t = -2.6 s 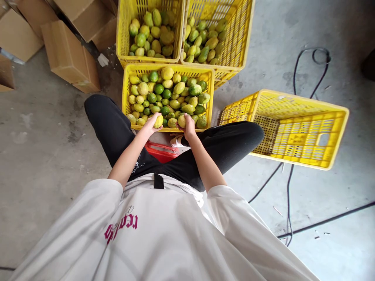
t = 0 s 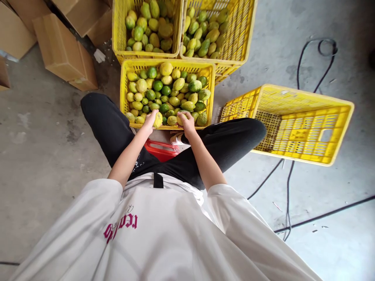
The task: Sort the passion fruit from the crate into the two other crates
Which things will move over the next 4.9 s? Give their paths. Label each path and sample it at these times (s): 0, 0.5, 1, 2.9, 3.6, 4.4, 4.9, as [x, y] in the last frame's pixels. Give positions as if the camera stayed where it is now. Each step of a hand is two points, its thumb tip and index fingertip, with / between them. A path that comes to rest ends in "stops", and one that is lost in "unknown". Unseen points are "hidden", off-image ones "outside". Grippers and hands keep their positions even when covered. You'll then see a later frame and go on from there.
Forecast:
small yellowish passion fruit: [181, 119] [185, 119] [182, 119] [180, 118] [171, 119] hidden hidden
left hand: [158, 108]/[159, 113] [165, 111]/[160, 114] [163, 109]/[159, 114] [157, 111]/[161, 116] [168, 118]/[161, 114] [168, 127]/[160, 118] [161, 119]/[159, 118]
right hand: [175, 110]/[179, 115] [179, 112]/[183, 112] [181, 108]/[182, 112] [174, 113]/[173, 110] [167, 124]/[172, 113] [166, 120]/[171, 117] [176, 115]/[173, 118]

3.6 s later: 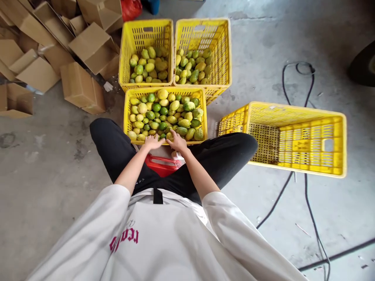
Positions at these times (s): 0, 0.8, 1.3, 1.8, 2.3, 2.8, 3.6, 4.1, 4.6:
left hand: [167, 135]/[160, 132] [167, 143]/[160, 135] [161, 136]/[159, 135] [159, 139]/[159, 134] [158, 142]/[159, 136] [161, 135]/[159, 130] [142, 132]/[141, 130] [138, 140]/[136, 131] unknown
right hand: [167, 140]/[170, 130] [165, 137]/[170, 134] [175, 132]/[172, 134] [176, 134]/[172, 135] [176, 131]/[173, 134] [178, 129]/[172, 130] [174, 130]/[175, 131] [173, 129]/[174, 132] [174, 125]/[174, 130]

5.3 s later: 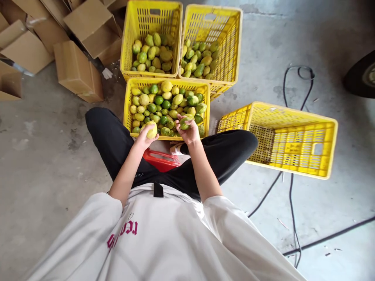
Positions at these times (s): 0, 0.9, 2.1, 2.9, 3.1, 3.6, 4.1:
large yellow speckled passion fruit: [151, 130] [158, 132] [160, 128] [159, 131] [161, 130] [161, 128] [158, 126]
left hand: [156, 123]/[153, 125] [161, 123]/[161, 125] [156, 121]/[160, 122] [162, 123]/[162, 124] [164, 123]/[165, 123] [157, 123]/[162, 120] [153, 122]/[161, 118]

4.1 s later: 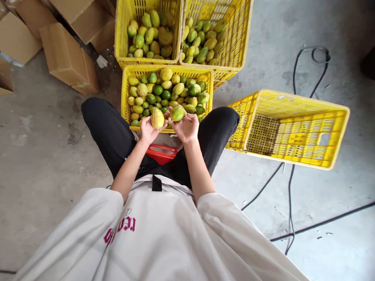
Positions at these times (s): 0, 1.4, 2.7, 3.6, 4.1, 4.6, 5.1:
large yellow speckled passion fruit: [157, 119] [159, 118] [150, 131] [153, 127] [155, 130] [155, 134] [150, 133]
green-yellow oval passion fruit: [178, 113] [177, 117] [176, 129] [178, 129] [176, 129] [180, 128] [177, 131]
left hand: [151, 115]/[159, 110] [154, 110]/[161, 108] [143, 123]/[152, 119] [146, 126]/[153, 117] [147, 126]/[155, 119] [151, 125]/[158, 123] [147, 124]/[153, 122]
right hand: [184, 106]/[179, 105] [183, 110]/[179, 107] [185, 126]/[180, 119] [181, 124]/[176, 120] [184, 123]/[179, 118] [187, 122]/[181, 118] [179, 125]/[178, 122]

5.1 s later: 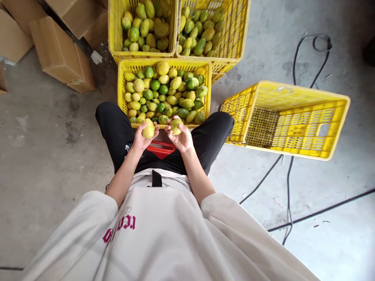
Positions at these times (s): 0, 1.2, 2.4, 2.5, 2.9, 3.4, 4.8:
right hand: [177, 120]/[176, 117] [181, 118]/[176, 113] [182, 117]/[178, 112] [179, 118]/[177, 112] [176, 118]/[176, 119] [186, 118]/[182, 114] [186, 118]/[185, 109]

